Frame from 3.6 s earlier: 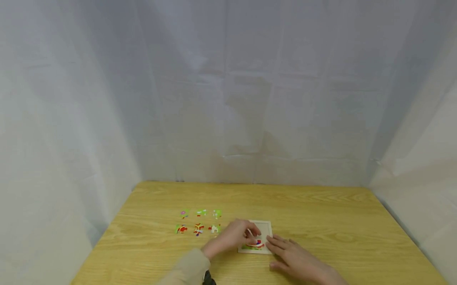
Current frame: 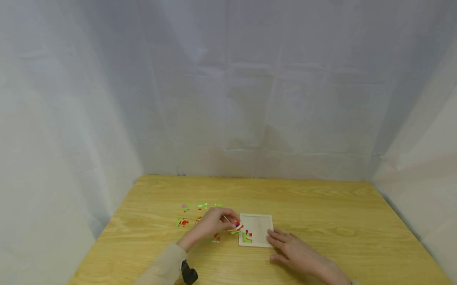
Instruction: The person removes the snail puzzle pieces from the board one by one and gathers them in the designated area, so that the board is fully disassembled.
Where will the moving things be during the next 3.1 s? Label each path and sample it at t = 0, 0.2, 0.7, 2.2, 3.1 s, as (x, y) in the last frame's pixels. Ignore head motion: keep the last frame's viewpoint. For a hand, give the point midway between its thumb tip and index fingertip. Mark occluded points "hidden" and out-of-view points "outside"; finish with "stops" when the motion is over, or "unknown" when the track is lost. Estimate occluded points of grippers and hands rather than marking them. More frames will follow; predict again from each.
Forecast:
red and white striped puzzle piece: (235, 227) (225, 230) (206, 235) (195, 236) (195, 236)
left hand: (232, 221) (223, 222) (203, 226) (217, 210) (242, 228)

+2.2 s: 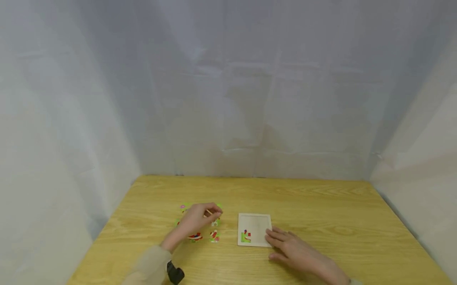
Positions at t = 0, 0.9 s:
left hand: (216, 211) (241, 228)

